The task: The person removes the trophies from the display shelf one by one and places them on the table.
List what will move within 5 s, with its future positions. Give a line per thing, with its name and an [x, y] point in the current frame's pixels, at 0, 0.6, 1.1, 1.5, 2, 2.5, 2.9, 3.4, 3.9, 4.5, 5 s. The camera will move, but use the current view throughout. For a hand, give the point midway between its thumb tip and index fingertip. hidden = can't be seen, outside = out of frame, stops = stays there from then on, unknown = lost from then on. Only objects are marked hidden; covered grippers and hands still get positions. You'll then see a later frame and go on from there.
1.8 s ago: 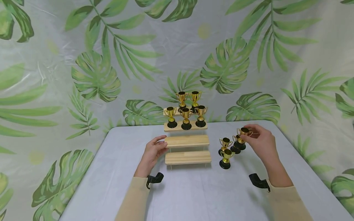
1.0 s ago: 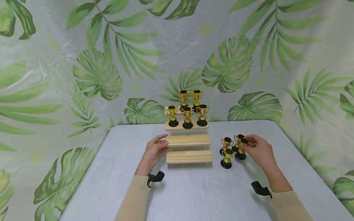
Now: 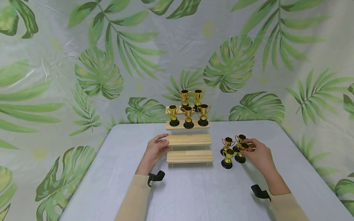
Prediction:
right hand: [243, 146] [246, 144] [249, 140] [249, 137] [244, 133] [239, 127] [233, 122] [222, 115] [214, 108] [208, 105] [204, 108]

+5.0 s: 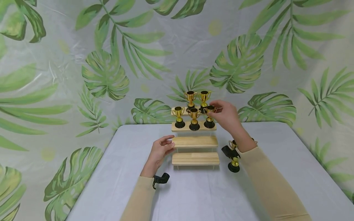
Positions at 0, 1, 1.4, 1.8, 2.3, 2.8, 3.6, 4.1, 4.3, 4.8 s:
small gold trophy with black base: [210, 117] [212, 118] [217, 118] [224, 121] [236, 124] [246, 127] [263, 130] [269, 134] [270, 137] [268, 143]
right hand: [210, 109] [212, 110] [216, 111] [224, 113] [236, 117] [247, 119] [263, 122] [269, 126] [271, 128] [268, 135]

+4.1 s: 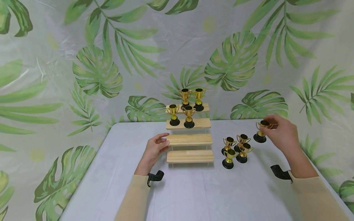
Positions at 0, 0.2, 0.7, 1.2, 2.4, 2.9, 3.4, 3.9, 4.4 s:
small gold trophy with black base: [262, 131] [262, 134] [260, 141] [258, 145] [257, 150] stops
right hand: [262, 123] [264, 126] [261, 132] [259, 136] [258, 138] [260, 136] [256, 133] [245, 131] [230, 128]

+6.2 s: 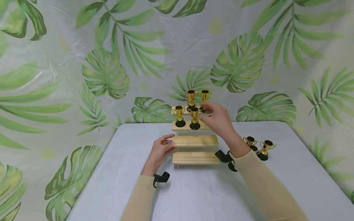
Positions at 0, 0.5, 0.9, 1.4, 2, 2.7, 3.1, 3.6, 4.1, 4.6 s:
small gold trophy with black base: [195, 118] [195, 118] [195, 118] [194, 119] [200, 121] [211, 126] [217, 132] [224, 137] [227, 142] [226, 145]
right hand: [201, 111] [195, 110] [194, 111] [194, 112] [199, 113] [211, 119] [216, 125] [224, 130] [227, 134] [228, 139]

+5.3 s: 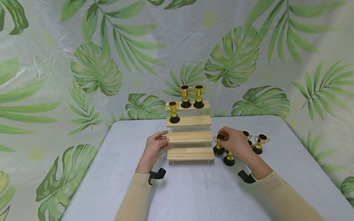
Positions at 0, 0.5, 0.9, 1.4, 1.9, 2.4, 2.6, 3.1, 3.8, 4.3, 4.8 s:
right hand: [220, 138] [219, 140] [220, 141] [221, 142] [221, 137] [223, 127] [221, 122] [217, 110] [204, 102] [189, 100] [179, 99]

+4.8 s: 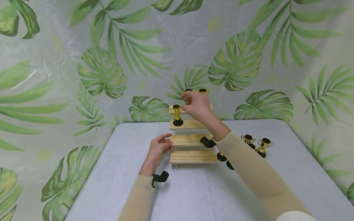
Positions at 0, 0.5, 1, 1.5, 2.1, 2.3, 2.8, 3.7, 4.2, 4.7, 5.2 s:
small gold trophy with black base: [177, 115] [177, 115] [177, 117] [180, 119] [187, 121] [191, 123] [202, 131] [233, 139] [248, 147] [254, 153] [252, 160]
right hand: [183, 102] [177, 106] [176, 109] [179, 112] [186, 114] [190, 116] [201, 125] [233, 134] [248, 141] [255, 147] [253, 153]

